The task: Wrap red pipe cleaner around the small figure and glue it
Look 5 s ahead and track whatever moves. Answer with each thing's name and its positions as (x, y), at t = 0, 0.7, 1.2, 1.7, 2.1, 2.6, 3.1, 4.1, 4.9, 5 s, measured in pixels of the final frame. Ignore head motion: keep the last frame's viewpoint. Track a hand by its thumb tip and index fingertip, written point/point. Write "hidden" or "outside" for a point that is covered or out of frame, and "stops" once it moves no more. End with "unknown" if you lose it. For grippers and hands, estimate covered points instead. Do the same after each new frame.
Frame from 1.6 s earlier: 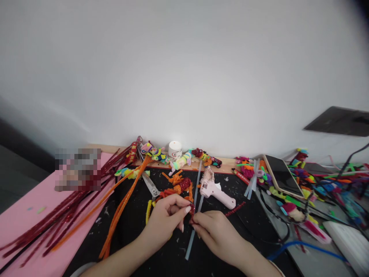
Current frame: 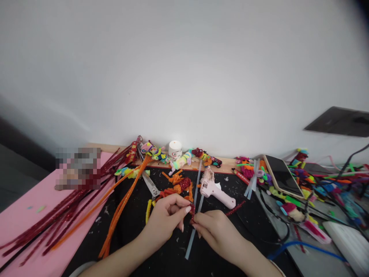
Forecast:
left hand: (192, 207)/(189, 208) (189, 200)/(184, 201) (189, 202)/(185, 203) (190, 204)/(187, 204) (190, 205)/(190, 203) (191, 205)/(190, 204) (190, 203)/(190, 202) (192, 206)/(191, 204) stops
right hand: (195, 222)/(198, 232) (199, 218)/(191, 215) (198, 218)/(190, 219) (198, 219)/(189, 220) (198, 219)/(190, 222) (198, 219)/(190, 223) (196, 219)/(190, 219) (196, 220)/(190, 221) stops

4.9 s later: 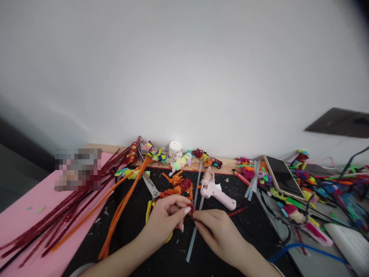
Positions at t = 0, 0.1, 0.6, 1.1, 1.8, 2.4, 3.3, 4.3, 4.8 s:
dark red pipe cleaner: (193, 212) (193, 212) (192, 212) (192, 213) (209, 196) (214, 196) (210, 195) (202, 195) (196, 193)
left hand: (192, 209)/(191, 205) (192, 209)/(191, 205) (192, 210)/(191, 206) (192, 209)/(192, 206) (181, 194)/(180, 189) (193, 213)/(193, 207) (195, 215)/(194, 213) (197, 222)/(192, 226) (191, 209)/(186, 210)
right hand: (196, 222)/(190, 224) (196, 222)/(190, 224) (195, 222)/(189, 224) (196, 223)/(190, 226) (205, 218)/(201, 224) (203, 203)/(206, 217) (204, 203)/(208, 219) (202, 206)/(209, 219) (218, 198)/(215, 186)

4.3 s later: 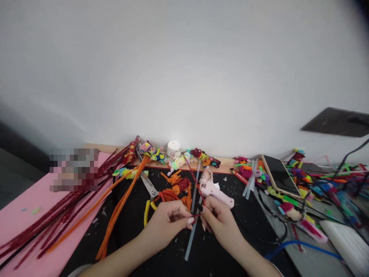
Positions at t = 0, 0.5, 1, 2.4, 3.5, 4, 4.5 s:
dark red pipe cleaner: (200, 194) (194, 192) (186, 179) (185, 178) stops
pale pink hot glue gun: (210, 189) (210, 188) (212, 187) (209, 196) stops
left hand: (195, 221)/(191, 225) (189, 208)/(185, 209) (181, 197)/(179, 195) (179, 192)/(177, 191) (179, 193)/(177, 192) (177, 192)/(176, 190) (176, 191)/(175, 189)
right hand: (200, 205)/(208, 217) (216, 197)/(213, 185) (217, 197)/(214, 183) (204, 204)/(205, 206) stops

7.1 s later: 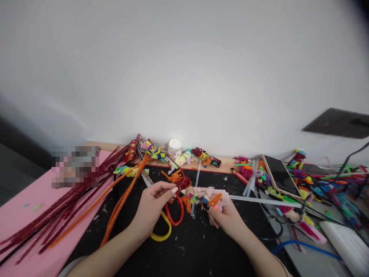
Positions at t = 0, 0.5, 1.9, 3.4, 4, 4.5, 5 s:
dark red pipe cleaner: (184, 175) (184, 175) (212, 194) (214, 208) stops
pale pink hot glue gun: (209, 197) (208, 198) (210, 187) stops
left hand: (177, 189)/(176, 188) (176, 189)/(175, 187) (190, 214)/(193, 220) (187, 202)/(184, 199) stops
right hand: (203, 207)/(208, 209) (202, 207)/(203, 210) (207, 203)/(215, 212) (199, 212)/(197, 224) (195, 216)/(194, 228) (195, 219)/(193, 230) (194, 216)/(199, 225)

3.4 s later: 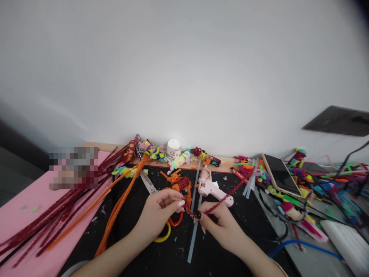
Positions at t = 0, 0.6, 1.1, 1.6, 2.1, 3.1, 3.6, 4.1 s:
dark red pipe cleaner: (213, 208) (213, 207) (212, 208) (215, 208) (213, 195) (217, 192) (212, 194) (210, 194)
left hand: (186, 202)/(183, 200) (185, 203)/(183, 200) (186, 204)/(185, 202) (186, 203)/(184, 201) (188, 206)/(184, 199) (186, 202)/(190, 203) (192, 218)/(191, 225) (193, 222)/(187, 231)
right hand: (198, 213)/(197, 225) (195, 217)/(193, 229) (195, 219)/(192, 230) (193, 216)/(199, 226) (201, 202)/(203, 214) (209, 197)/(215, 211) (204, 204)/(214, 217) (201, 204)/(210, 219)

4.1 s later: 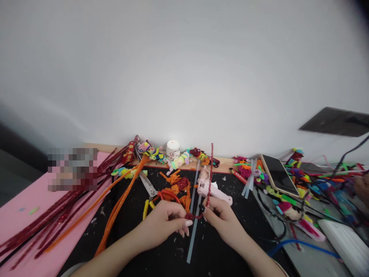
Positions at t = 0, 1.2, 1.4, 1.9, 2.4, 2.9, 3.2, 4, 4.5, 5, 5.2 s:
left hand: (192, 222)/(186, 232) (192, 223)/(190, 223) (192, 221)/(190, 224) (190, 222)/(187, 229) (190, 219)/(186, 228) (190, 217)/(185, 225) (190, 215)/(184, 223) (191, 215)/(184, 223) (192, 215)/(184, 223) (190, 208)/(183, 217) (191, 210)/(183, 218)
right hand: (200, 205)/(209, 219) (200, 207)/(207, 219) (200, 209)/(208, 219) (198, 211)/(202, 223) (195, 210)/(199, 222) (194, 208)/(199, 220) (194, 208)/(199, 220) (193, 211)/(198, 222) (193, 209)/(198, 219) (193, 205)/(197, 218) (194, 204)/(197, 219)

